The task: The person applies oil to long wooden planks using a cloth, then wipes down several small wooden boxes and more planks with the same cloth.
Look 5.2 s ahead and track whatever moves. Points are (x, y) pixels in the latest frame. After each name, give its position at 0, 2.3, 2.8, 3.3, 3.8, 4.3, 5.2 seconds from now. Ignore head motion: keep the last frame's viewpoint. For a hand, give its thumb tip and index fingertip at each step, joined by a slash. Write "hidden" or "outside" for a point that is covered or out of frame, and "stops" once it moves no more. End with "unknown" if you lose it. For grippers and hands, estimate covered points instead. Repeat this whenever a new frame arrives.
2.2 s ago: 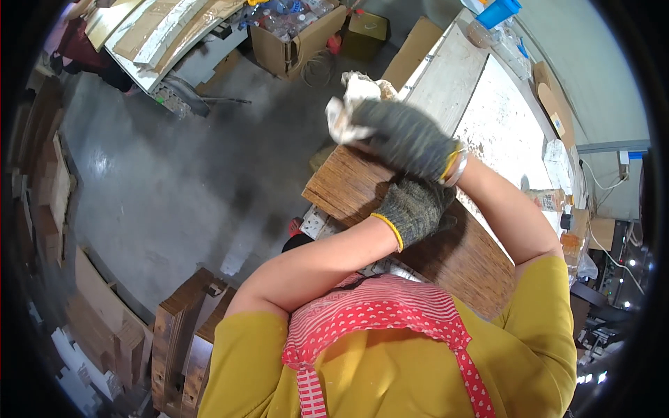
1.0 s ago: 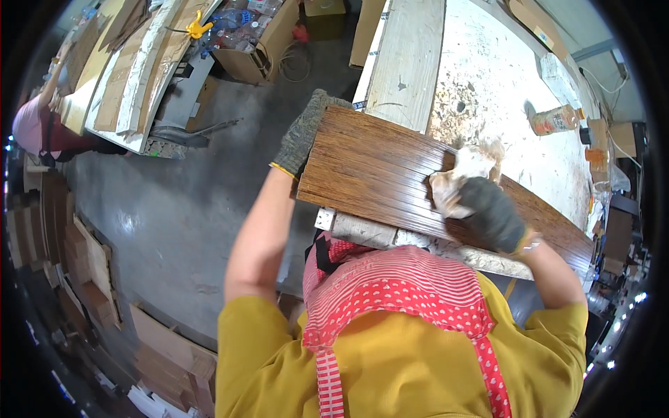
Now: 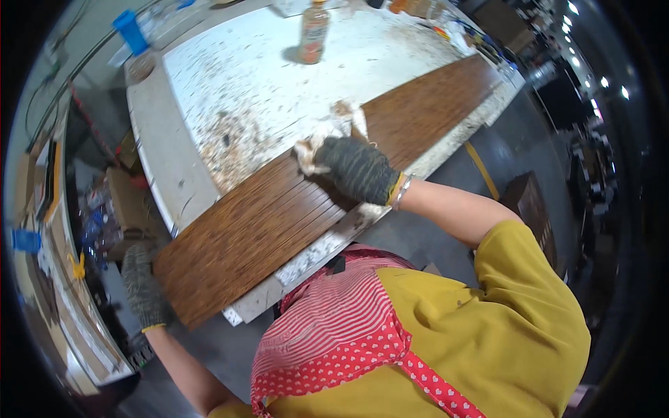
stained white cloth: (329, 138) (465, 83) (488, 78) (490, 83) (482, 76) (479, 84) (479, 81)
stack of long brown wooden planks: (324, 183) (443, 94) (464, 81) (470, 80) (476, 75) stops
left hand: (148, 253)/(145, 242) (437, 87)/(421, 69) (462, 68)/(448, 54) (465, 65)/(455, 56) (475, 77)/(468, 60) (491, 97)/(486, 81) (486, 95)/(480, 72)
right hand: (310, 184)/(300, 172) (464, 92)/(458, 85) (490, 73)/(484, 73) (493, 84)/(487, 81) (484, 77)/(477, 73) (484, 86)/(475, 84) (482, 80)/(476, 82)

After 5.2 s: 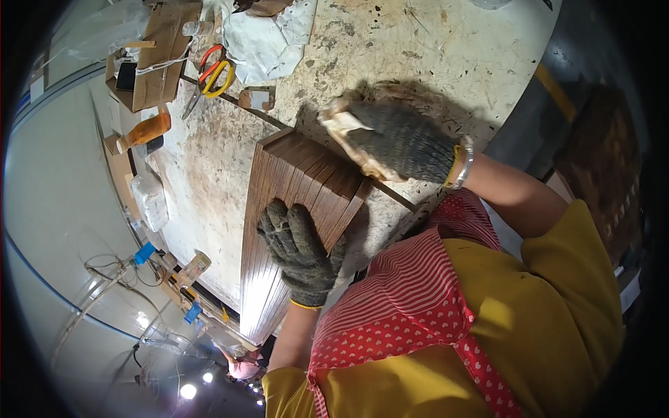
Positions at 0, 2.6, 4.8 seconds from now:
stained white cloth: (355, 136) (371, 174) (355, 199)
left hand: (343, 237)/(297, 207) (361, 241)/(317, 217) (363, 241)/(312, 211)
right hand: (349, 152)/(343, 152) (383, 199)/(368, 171) (395, 191)/(367, 202)

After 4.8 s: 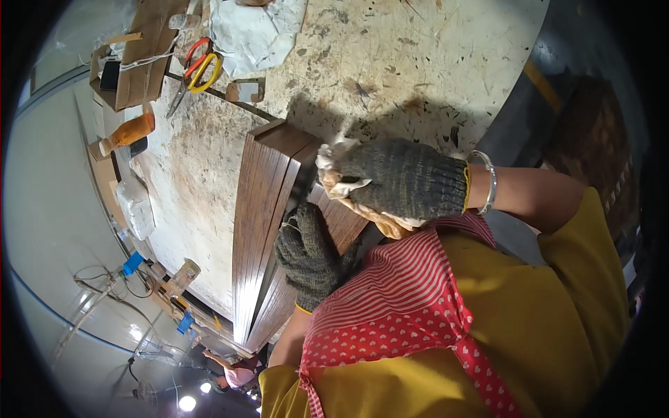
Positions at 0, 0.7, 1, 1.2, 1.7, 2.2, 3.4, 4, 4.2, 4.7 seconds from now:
stained white cloth: (350, 188) (350, 162) (405, 191) (391, 95) (346, 96) (309, 129) (314, 75) (285, 96) stops
stack of long brown wooden planks: (274, 230) (271, 220) (271, 219) (281, 219) (296, 234) (296, 246) (295, 248) (290, 249) (290, 246) (301, 245)
left hand: (359, 234)/(304, 206) (348, 236)/(293, 209) (348, 234)/(296, 212) (320, 251)/(258, 227) (283, 225)/(236, 192) (333, 244)/(267, 210) (327, 224)/(270, 198) (292, 215)/(248, 201) (249, 266)/(221, 262) (297, 314)/(295, 301)
right hand: (391, 178)/(363, 190) (345, 147)/(328, 174) (371, 160)/(372, 165) (380, 76)/(360, 63) (356, 93)/(338, 59) (305, 147)/(302, 142) (320, 52)/(295, 46) (284, 128)/(254, 101) (285, 140)/(252, 120) (293, 126)/(267, 105)

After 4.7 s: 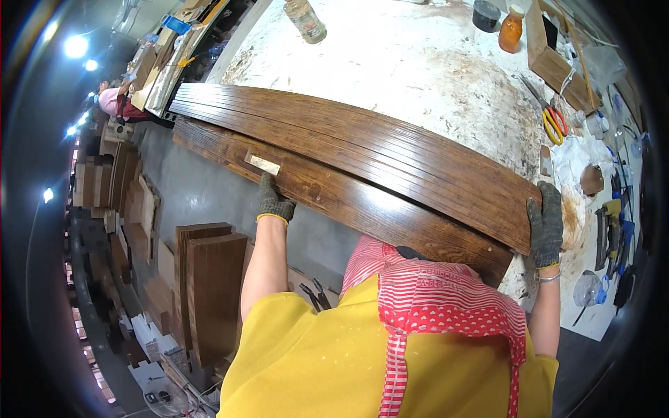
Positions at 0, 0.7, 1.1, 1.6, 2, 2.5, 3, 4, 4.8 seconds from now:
stained white cloth: (570, 217) (570, 217) (567, 216) (618, 231) (506, 86) (339, 52) (359, 68) (321, 82) (325, 89)
stack of long brown wooden planks: (350, 167) (358, 148) (368, 158) (367, 158) (355, 169) stops
plastic oil bottle with orange cap: (304, 19) (304, 19) (304, 19) (304, 19) (304, 19) (304, 19) (309, 4) (343, 77) (321, 52)
left hand: (264, 171)/(279, 165) (288, 160)/(271, 133) (276, 156)/(285, 117) (278, 157)/(281, 115) (292, 93)/(307, 63) (349, 48)/(358, 38) (293, 19)/(295, 6) (312, 77)/(327, 43) (295, 43)/(319, 30)
right hand: (532, 203)/(542, 186) (530, 195)/(542, 184) (583, 227)/(601, 225) (609, 266)/(612, 256) (558, 135)/(573, 109) (418, 59)/(453, 46) (380, 86)/(395, 73) (338, 90)/(349, 77) (372, 90)/(357, 75)

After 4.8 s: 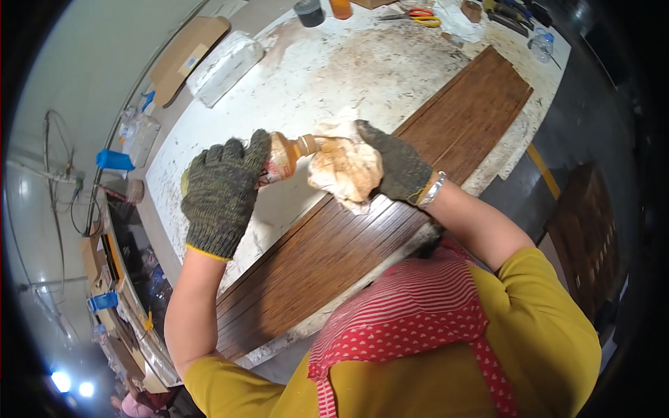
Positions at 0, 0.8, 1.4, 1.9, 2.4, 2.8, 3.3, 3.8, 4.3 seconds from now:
stained white cloth: (345, 167) (329, 175) (507, 115) (412, 168) (438, 155) (422, 171) (478, 122) (458, 106) (462, 106)
stack of long brown wooden planks: (366, 225) (366, 225) (366, 225) (368, 211) (366, 211) (368, 210) (373, 207) (372, 197) (371, 196)
plastic oil bottle with orange cap: (277, 157) (274, 189) (226, 147) stops
left hand: (249, 173)/(258, 135) (249, 207)/(249, 167) (237, 149)/(217, 137) (314, 236)/(285, 215) (314, 233)/(288, 215) (314, 234)/(287, 216) (309, 236)/(284, 220) (280, 258)/(259, 245) (275, 255)/(259, 245)
right hand: (358, 130)/(329, 137) (331, 142)/(310, 158) (541, 109)/(520, 91) (426, 197)/(413, 177) (417, 184)/(413, 170) (410, 186)/(397, 164) (465, 151)/(466, 137) (439, 121)/(438, 111) (442, 116)/(435, 101)

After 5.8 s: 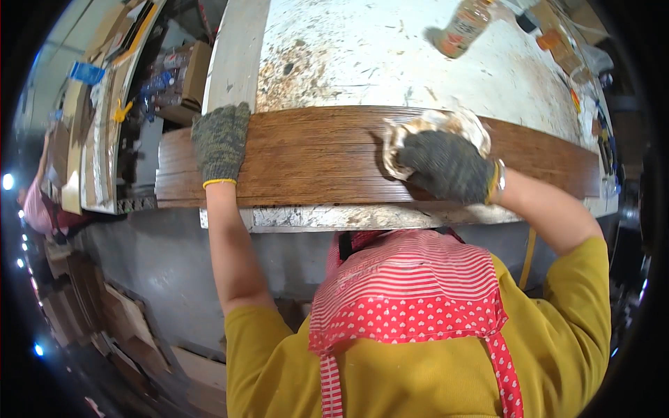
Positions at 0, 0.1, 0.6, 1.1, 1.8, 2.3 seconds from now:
stained white cloth: (431, 138) (410, 146) (324, 130) (369, 135) (383, 137) (523, 178)
stack of long brown wooden planks: (382, 155) (377, 152) (377, 152) (375, 149) (390, 156) (434, 156)
right hand: (401, 173)/(391, 158) (375, 184)/(366, 167) (305, 175)/(291, 162) (352, 159)/(341, 156) (338, 187)/(338, 176) (466, 192)/(470, 173)

